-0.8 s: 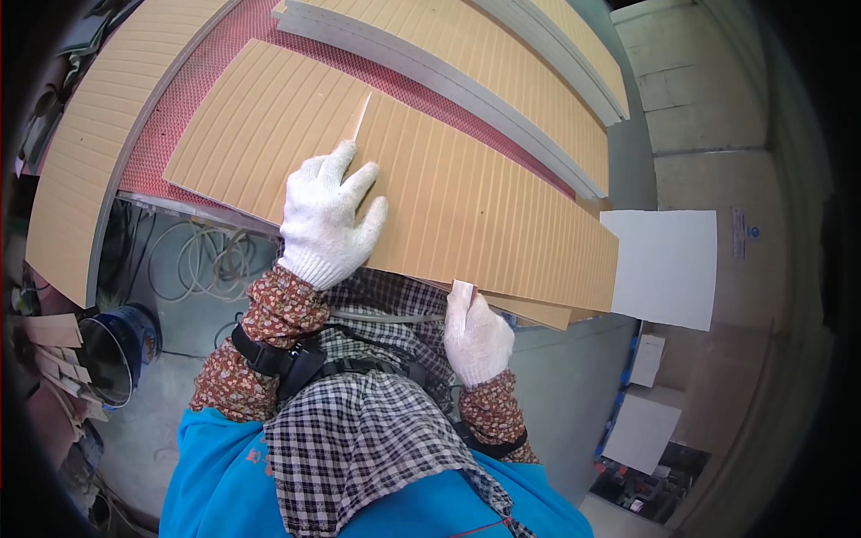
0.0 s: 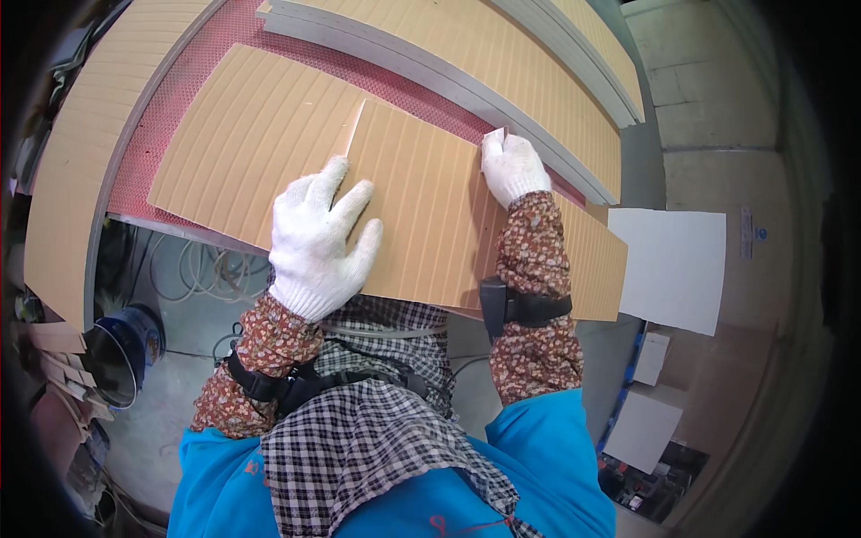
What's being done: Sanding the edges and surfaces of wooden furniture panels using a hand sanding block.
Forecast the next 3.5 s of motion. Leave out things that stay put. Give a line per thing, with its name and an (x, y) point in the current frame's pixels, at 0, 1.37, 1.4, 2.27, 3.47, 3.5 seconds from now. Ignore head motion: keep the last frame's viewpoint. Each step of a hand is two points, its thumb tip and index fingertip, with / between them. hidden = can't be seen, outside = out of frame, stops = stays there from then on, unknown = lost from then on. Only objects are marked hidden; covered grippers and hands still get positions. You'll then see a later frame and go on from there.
small pale sanding block: (494, 139) (497, 140) (493, 139) (453, 305) (458, 278) (457, 287)
right hand: (494, 129)/(493, 158) (492, 134)/(493, 158) (489, 132)/(491, 157) (446, 308)/(455, 317) (455, 273)/(460, 287) (452, 289)/(457, 301)

